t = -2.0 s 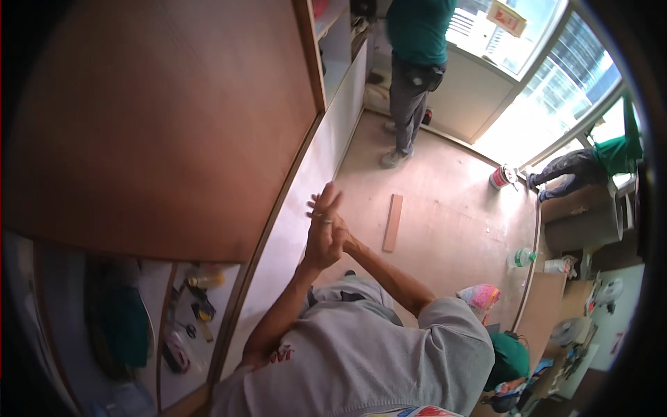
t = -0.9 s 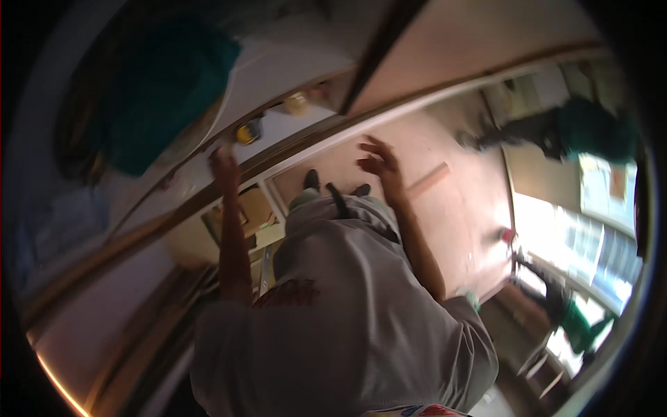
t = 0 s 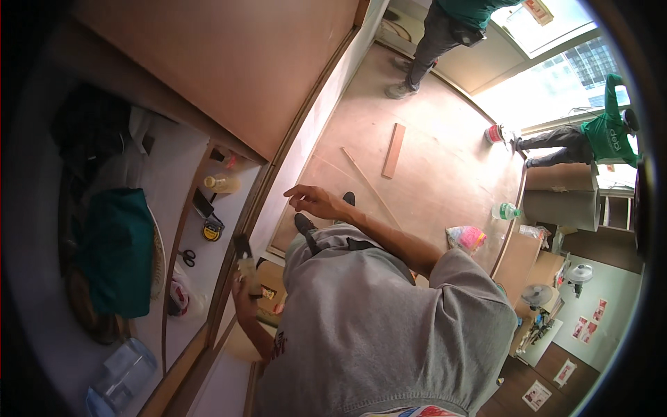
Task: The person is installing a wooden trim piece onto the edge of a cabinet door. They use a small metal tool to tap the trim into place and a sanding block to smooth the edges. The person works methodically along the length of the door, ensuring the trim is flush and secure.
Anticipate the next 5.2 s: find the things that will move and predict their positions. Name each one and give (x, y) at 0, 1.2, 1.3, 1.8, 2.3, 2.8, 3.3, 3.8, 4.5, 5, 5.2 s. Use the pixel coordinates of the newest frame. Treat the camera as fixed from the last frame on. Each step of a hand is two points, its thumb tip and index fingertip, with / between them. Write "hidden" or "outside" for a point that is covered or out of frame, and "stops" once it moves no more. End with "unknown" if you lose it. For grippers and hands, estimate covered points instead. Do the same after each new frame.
flat metal plane blade with dark tip: (246, 265) (356, 99) (352, 88) (346, 64) (338, 58) (334, 57) (331, 57) (331, 58) (334, 58) (342, 52) (342, 51)
left hand: (245, 278)/(245, 270) (348, 121)/(342, 114) (343, 111)/(339, 105) (341, 78)/(339, 71) (338, 58)/(336, 55) (337, 53)/(335, 52) (336, 54)/(335, 51) (334, 58)/(335, 51) (335, 59)/(338, 49) (343, 56)/(344, 52) (344, 55)/(346, 49)
right hand: (296, 204)/(288, 197) (361, 95)/(352, 97) (359, 84)/(349, 87) (353, 58)/(348, 61) (346, 44)/(348, 48) (345, 42)/(347, 47) (344, 42)/(346, 47) (342, 41)/(347, 47) (341, 43)/(340, 54) (341, 50)/(342, 59) (342, 49)/(343, 58)

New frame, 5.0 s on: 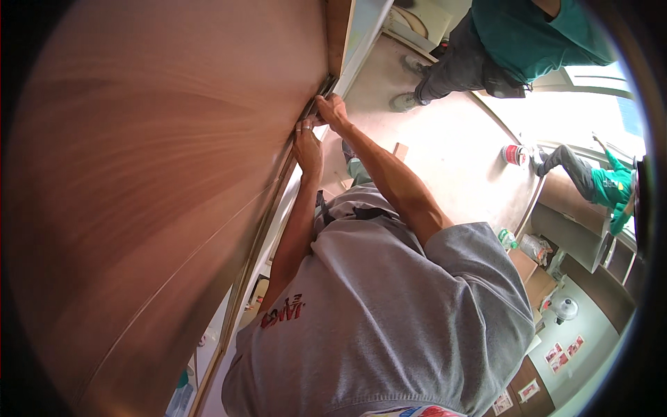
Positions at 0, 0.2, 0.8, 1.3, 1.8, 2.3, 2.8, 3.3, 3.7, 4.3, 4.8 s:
flat metal plane blade with dark tip: (313, 111) (313, 110) (312, 113) (321, 105) (316, 89) stops
left hand: (310, 128)/(312, 119) (311, 128)/(315, 117) (310, 130)/(311, 120) (313, 127)/(312, 113) (309, 113)/(305, 100) (304, 110)/(297, 101) stops
right hand: (316, 97)/(319, 104) (317, 96)/(320, 103) (317, 99)/(317, 107) (337, 99)/(324, 90) (330, 72)/(333, 65) (324, 68)/(324, 62) stops

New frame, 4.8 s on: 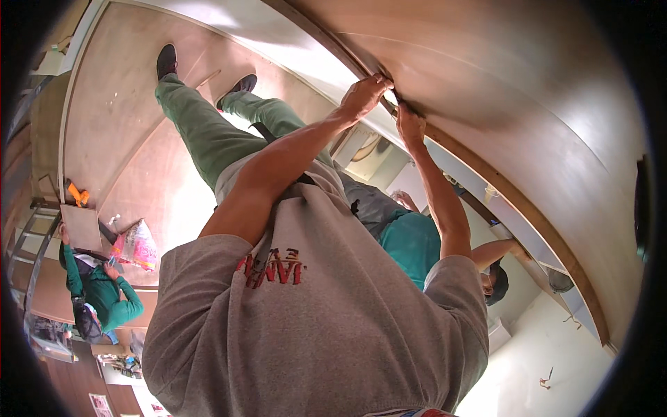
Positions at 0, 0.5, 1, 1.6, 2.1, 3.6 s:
flat metal plane blade with dark tip: (390, 98) (385, 94) (356, 82) (283, 74) (267, 66) (230, 54)
left hand: (387, 89)/(392, 85) (379, 86)/(384, 82) (345, 69)/(350, 64) (262, 70)/(267, 64) (245, 63)/(251, 56) (209, 51)/(211, 46)
right hand: (397, 108)/(401, 109) (395, 107)/(399, 113) (396, 113)/(395, 106) (388, 108)/(389, 109) (367, 96)/(369, 87) (307, 54)/(319, 35)

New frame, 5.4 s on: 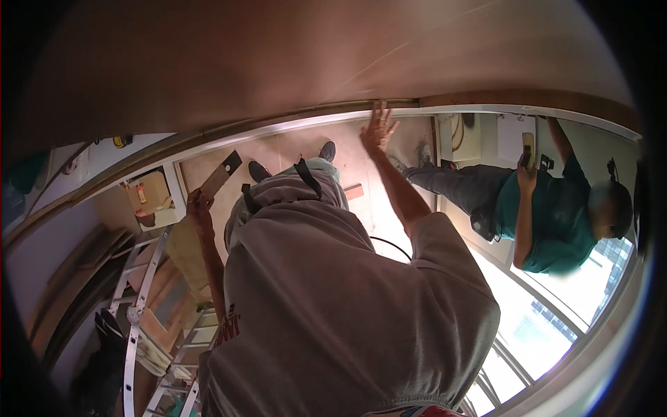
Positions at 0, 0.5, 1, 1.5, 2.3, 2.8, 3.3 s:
flat metal plane blade with dark tip: (220, 175) (214, 175) (222, 179) (211, 186) (196, 206) (171, 204) hidden
left hand: (202, 195)/(199, 189) (197, 191)/(195, 186) (204, 197)/(202, 191) (193, 201)/(192, 195) (185, 225)/(184, 220) (169, 232)/(167, 229) (136, 144)/(134, 142)
right hand: (365, 126)/(377, 102) (401, 125)/(417, 105) (329, 132)/(338, 105) (248, 163)/(246, 132) (237, 155)/(231, 126) (202, 160)/(194, 143) (294, 138)/(297, 131)

